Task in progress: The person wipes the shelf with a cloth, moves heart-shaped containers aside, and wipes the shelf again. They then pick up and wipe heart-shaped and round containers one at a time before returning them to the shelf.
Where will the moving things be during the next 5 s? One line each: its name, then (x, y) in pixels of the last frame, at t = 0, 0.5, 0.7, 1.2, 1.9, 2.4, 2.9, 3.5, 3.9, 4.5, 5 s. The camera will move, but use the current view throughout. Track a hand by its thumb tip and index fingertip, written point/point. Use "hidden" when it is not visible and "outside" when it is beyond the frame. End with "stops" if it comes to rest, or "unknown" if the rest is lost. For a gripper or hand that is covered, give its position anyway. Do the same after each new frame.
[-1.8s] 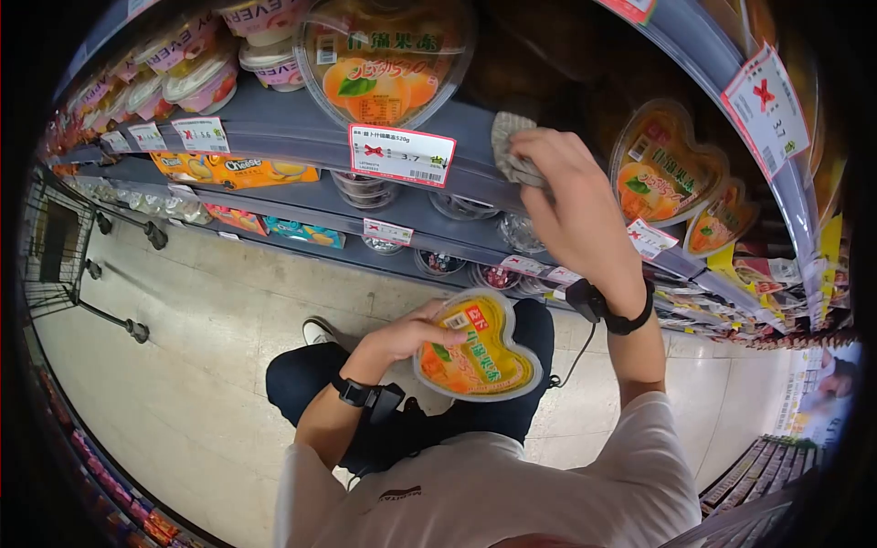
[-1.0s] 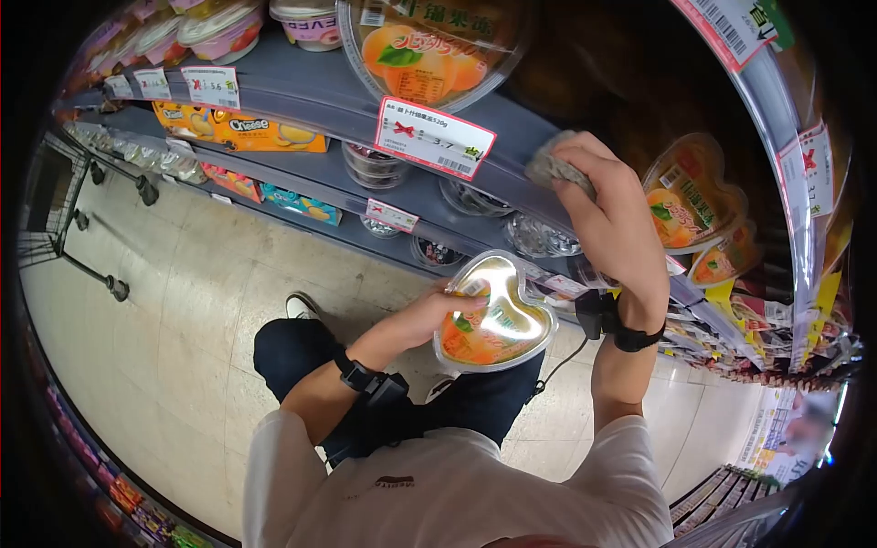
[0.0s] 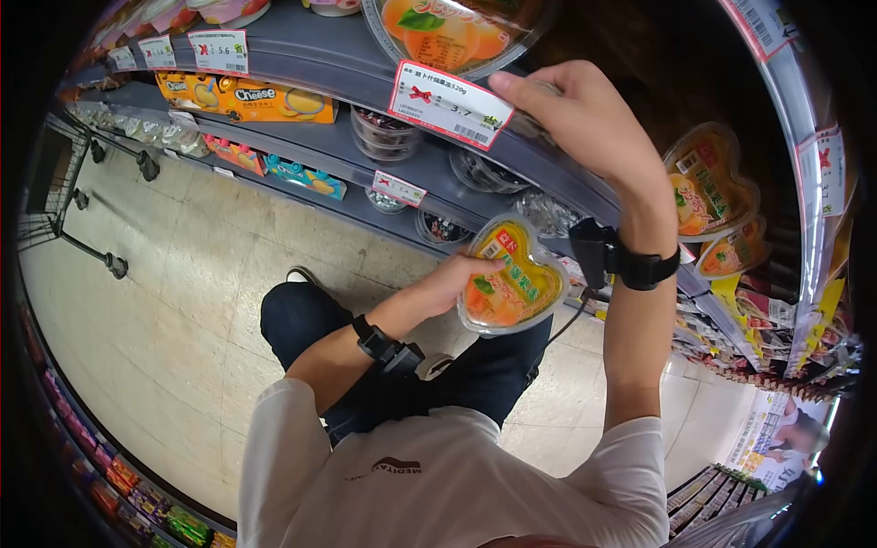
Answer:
gray cleaning cloth: (537, 107) (529, 98) (532, 98) (516, 99) (511, 105) (515, 87) (503, 87) (509, 83) (510, 81) (511, 90) (583, 127)
right hand: (495, 95)/(516, 119) (485, 100)/(518, 106) (484, 105)/(521, 111) (480, 120)/(523, 91) (487, 116)/(520, 103) (546, 113)/(533, 81) (534, 105)/(517, 71) (522, 91)/(506, 65) (525, 94)/(512, 66) (540, 108)/(522, 70) (584, 149)/(587, 143)

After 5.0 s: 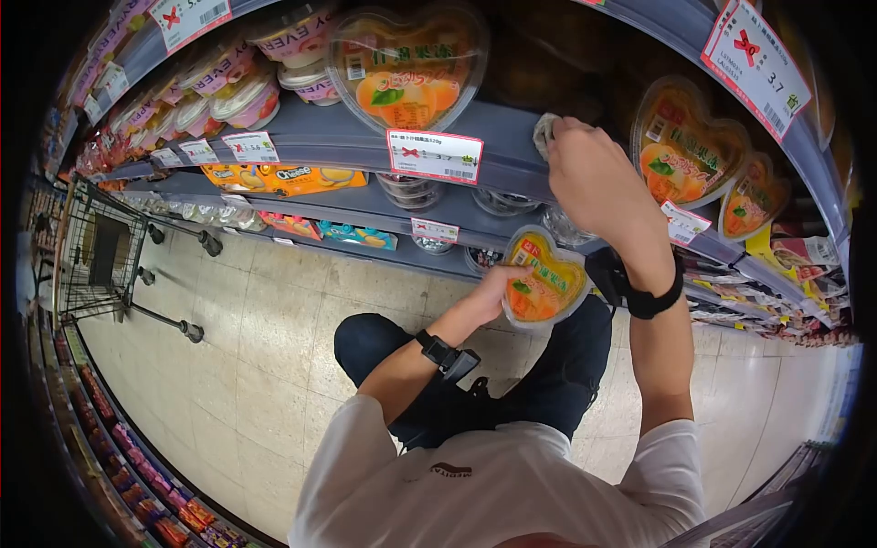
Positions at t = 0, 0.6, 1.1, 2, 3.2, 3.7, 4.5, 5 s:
gray cleaning cloth: (548, 134) (528, 126) (509, 119) hidden (636, 244) (607, 211) (605, 226) (605, 232)
heart-shaped fruit jelly container: (543, 279) (539, 277) (536, 275) (534, 270) (523, 151) (557, 89) (562, 97) (567, 98)
right hand: (552, 154)/(560, 146) (548, 120)/(559, 144) (508, 150)/(503, 139) (524, 115)/(568, 131) (641, 198)/(619, 175) (613, 156)/(600, 134) (613, 166)/(588, 156) (618, 174)/(592, 151)

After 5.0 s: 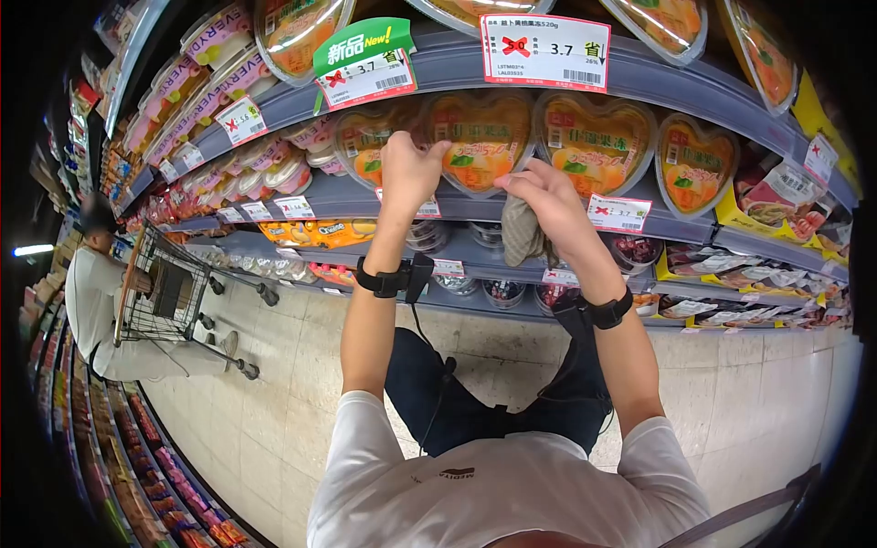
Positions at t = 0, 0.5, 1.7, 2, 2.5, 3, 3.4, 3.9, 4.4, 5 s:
gray cleaning cloth: (523, 229) (519, 240) (505, 246) (502, 266) (514, 275) (495, 208) (510, 209) (514, 211) (453, 215) (444, 243)
heart-shaped fruit jelly container: (478, 140) (474, 140) (470, 138) (466, 136) (469, 139) (473, 138) (487, 138) (498, 136) (476, 146) (476, 146)
heart-shaped fruit jelly container: (373, 142) (373, 142) (373, 142) (373, 142) (373, 142) (373, 142) (373, 142) (373, 142) (373, 142) (366, 160)
left hand: (445, 144)/(420, 157) (438, 147)/(406, 141) (437, 155)/(421, 150) (433, 159)/(421, 151) (444, 163)/(429, 154) (413, 174)/(404, 157) (431, 171)/(430, 153) (433, 178)/(441, 156) (343, 164)/(324, 148) (356, 160)/(339, 162)
right hand: (510, 181)/(506, 172) (507, 195)/(522, 173) (501, 211)/(531, 173) (491, 244)/(504, 205) (499, 238)/(506, 229) (494, 162)/(518, 172) (516, 161)/(528, 182) (524, 171)/(539, 180) (458, 170)/(470, 181) (445, 198)/(452, 205)

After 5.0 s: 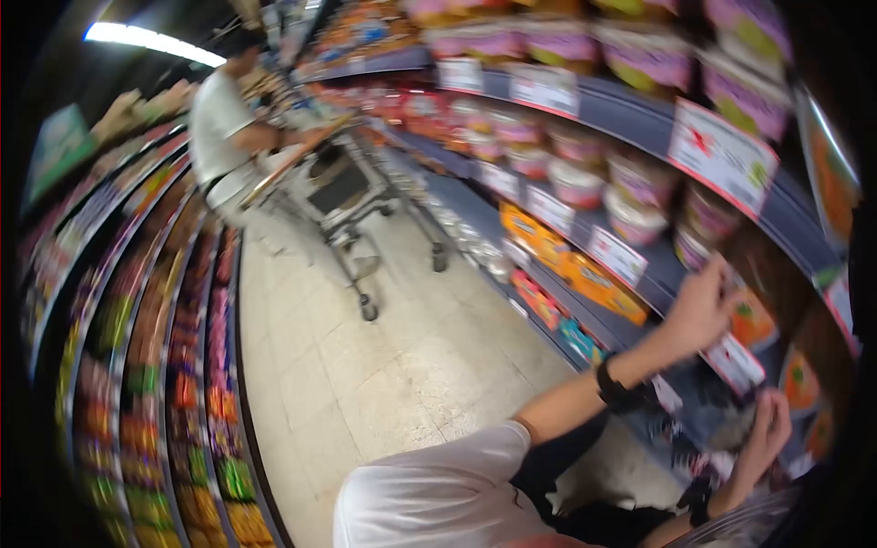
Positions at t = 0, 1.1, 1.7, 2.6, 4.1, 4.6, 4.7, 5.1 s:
gray cleaning cloth: (733, 429) (745, 410) (805, 375) (673, 278) (742, 318) (734, 307) (730, 306) (719, 301)
heart-shaped fruit jelly container: (747, 304) (740, 304) (609, 408) (595, 439) (596, 431) stops
left hand: (737, 292)/(721, 276) (706, 309)/(704, 263) (589, 402)/(610, 391) (589, 433)/(599, 428) (590, 424)/(600, 422) stops
right hand: (765, 396)/(761, 402) (784, 387)/(774, 382) (805, 381)/(825, 365) (677, 307)/(668, 277) (739, 329)/(743, 333) (737, 313)/(735, 320) (734, 316)/(735, 315) (710, 320)/(717, 298)

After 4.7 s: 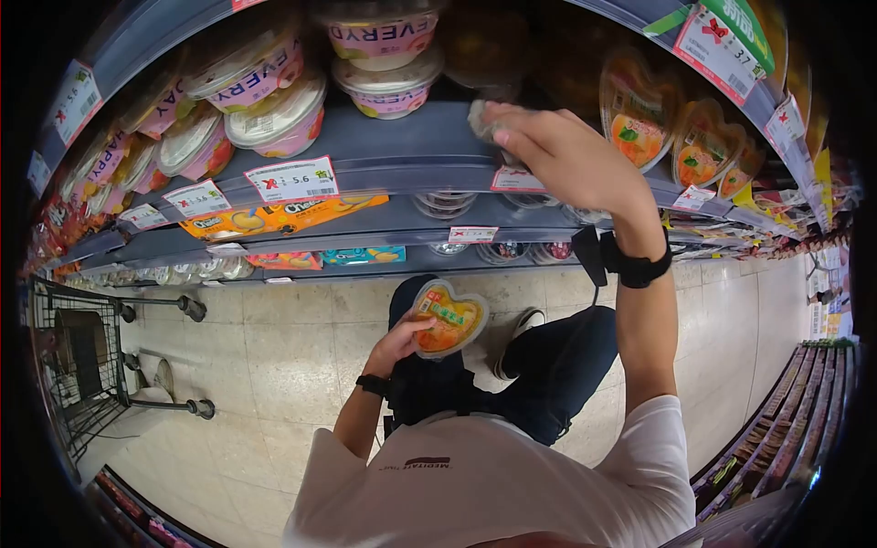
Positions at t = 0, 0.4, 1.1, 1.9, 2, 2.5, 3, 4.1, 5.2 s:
gray cleaning cloth: (485, 121) (464, 124) (470, 118) (604, 292) (597, 281) (600, 203) (584, 193) (581, 209) (567, 205)
heart-shaped fruit jelly container: (447, 319) (446, 320) (440, 318) (488, 226) (512, 186) (554, 78) (537, 74) (524, 80) (518, 81)
left hand: (434, 321)/(441, 306) (434, 320)/(441, 307) (431, 320)/(436, 305) (403, 224)/(376, 161) (439, 178)/(399, 124) (492, 74)/(464, 42) (475, 83)/(449, 73) (465, 105)/(439, 98) (467, 107)/(455, 122)
right hand: (503, 130)/(498, 125) (469, 156)/(459, 122) (464, 151)/(471, 148) (592, 260)/(579, 233) (590, 240)/(571, 220) (598, 125)/(589, 133) (582, 119)/(590, 125) (565, 144)/(580, 128) (576, 141)/(574, 115)

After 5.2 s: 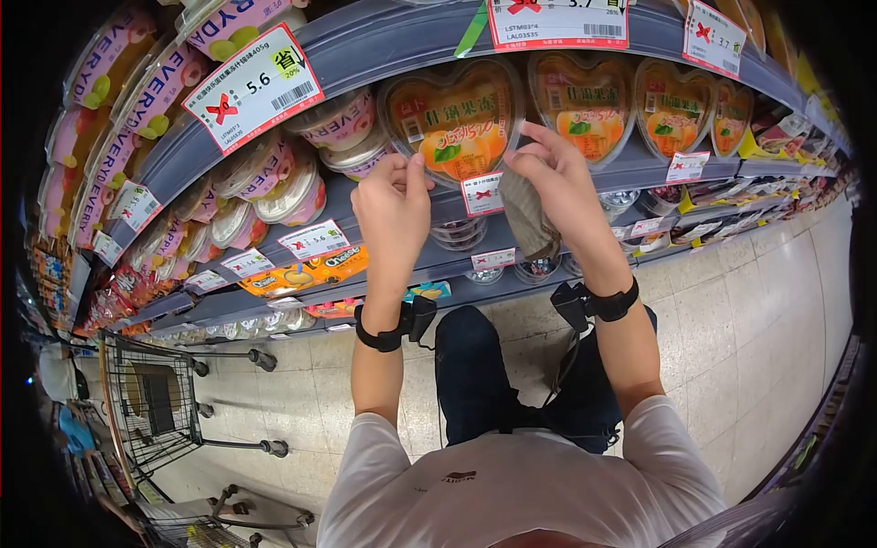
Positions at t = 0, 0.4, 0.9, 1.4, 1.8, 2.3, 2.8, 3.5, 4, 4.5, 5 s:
gray cleaning cloth: (529, 212) (526, 212) (522, 211) (571, 231) (605, 246) hidden hidden (534, 188) (530, 199) stops
heart-shaped fruit jelly container: (452, 121) (452, 119) (462, 125) (576, 218) (680, 237) (668, 254) (634, 227) (463, 120) (454, 124) stops
left hand: (417, 156)/(417, 170) (425, 155)/(421, 168) (429, 174)/(422, 171) (482, 219)/(469, 206) (457, 164)/(454, 141) (438, 149)/(444, 141) (459, 151)/(446, 133) (418, 144)/(403, 161) (410, 144)/(391, 158) (408, 156)/(367, 146) (408, 160)/(385, 151)
right hand: (511, 154)/(519, 129) (511, 152)/(523, 129) (511, 156)/(518, 137) (589, 215)/(590, 194) (635, 186)/(636, 172) (632, 214)/(632, 199) (627, 208)/(627, 195) (523, 116)/(524, 129) (508, 129)/(521, 146) (508, 135)/(521, 141) (514, 136)/(525, 144)

